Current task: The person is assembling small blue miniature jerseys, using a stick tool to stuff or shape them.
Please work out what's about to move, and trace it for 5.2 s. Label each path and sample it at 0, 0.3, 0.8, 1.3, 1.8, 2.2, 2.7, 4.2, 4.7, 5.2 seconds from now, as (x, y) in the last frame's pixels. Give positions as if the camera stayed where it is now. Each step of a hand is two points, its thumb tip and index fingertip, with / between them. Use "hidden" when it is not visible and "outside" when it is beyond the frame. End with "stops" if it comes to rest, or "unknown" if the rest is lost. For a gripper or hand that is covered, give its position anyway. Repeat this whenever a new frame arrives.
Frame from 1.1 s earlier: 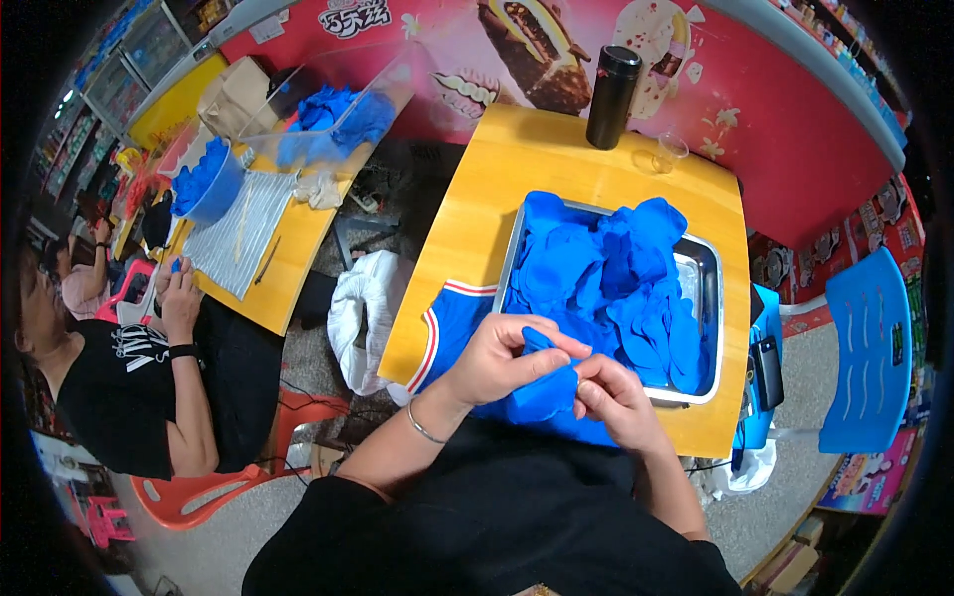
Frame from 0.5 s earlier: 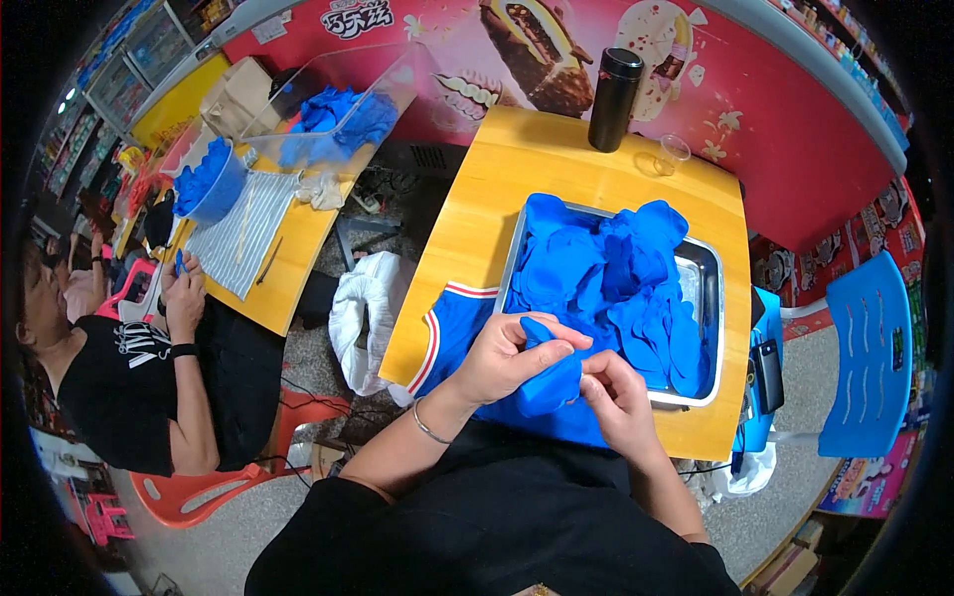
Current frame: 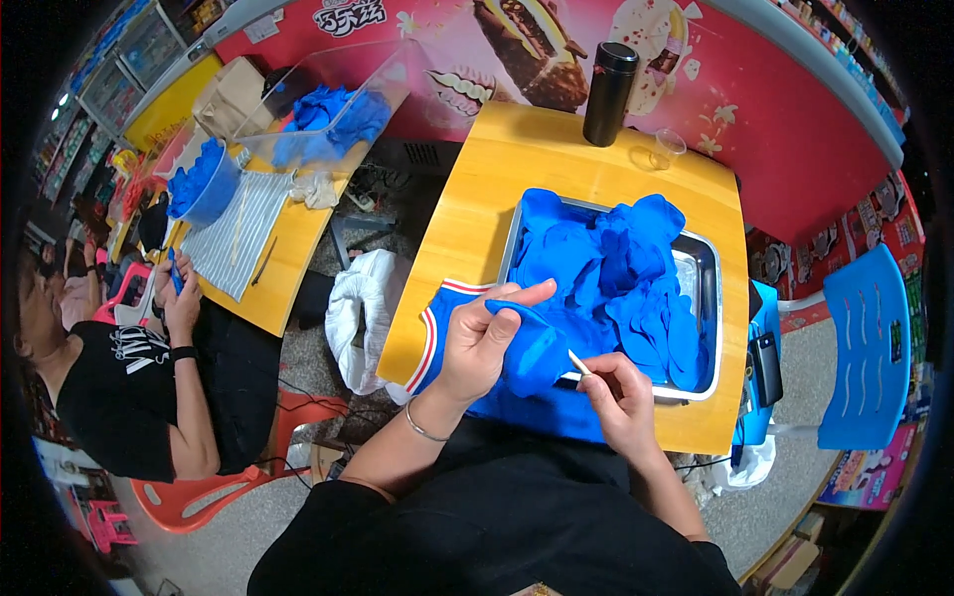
blue fabric piece: (534, 352) (535, 350) (540, 348) (536, 346) (542, 336) (545, 355) (562, 340) (556, 363) (554, 362) (558, 354)
left hand: (525, 314)/(552, 287) (519, 316)/(552, 288) (510, 311)/(549, 295) (513, 315)/(544, 289) (537, 317)/(548, 275) (545, 329)/(554, 301) (534, 317)/(540, 285) (544, 340)/(540, 319) (546, 331)/(539, 316) (553, 323)/(550, 297)
right hand: (587, 376)/(584, 369) (585, 371)/(581, 364) (576, 373)/(574, 368) (571, 375)/(570, 370) (593, 367)/(584, 362) (586, 369)/(575, 365) (587, 363)/(578, 361) (587, 362)/(583, 352) (583, 358)/(584, 349) (575, 357)/(580, 349)

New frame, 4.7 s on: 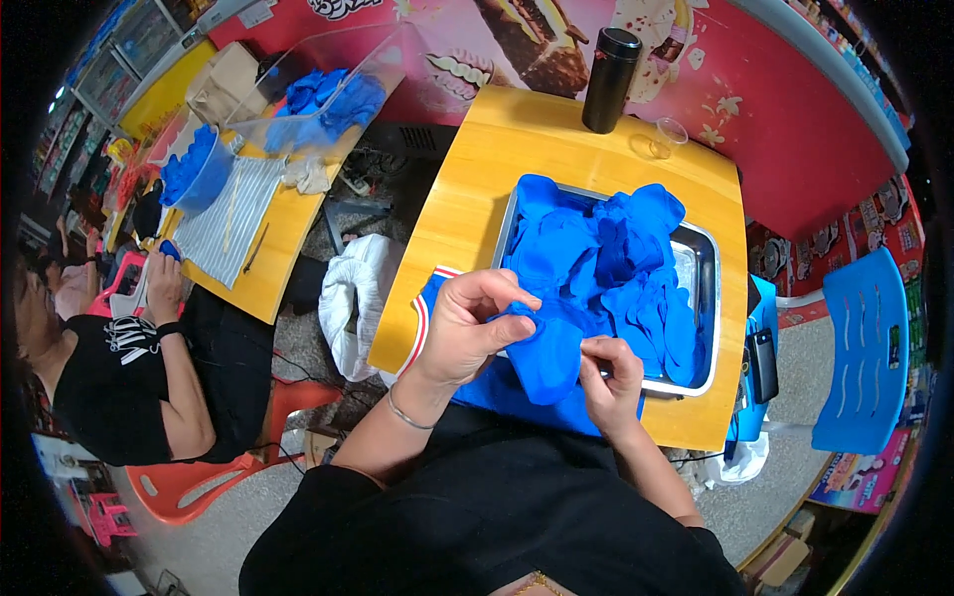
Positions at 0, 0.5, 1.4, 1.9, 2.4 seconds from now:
blue fabric piece: (547, 355) (550, 346) (544, 333) (512, 318) (521, 307)
left hand: (539, 323)/(532, 307) (546, 314)/(543, 288) (536, 295)/(537, 279) (502, 280)/(530, 258) (522, 303)/(537, 290)
right hand: (577, 350)/(578, 341) (569, 349)/(574, 341) (568, 349)/(565, 353) stops

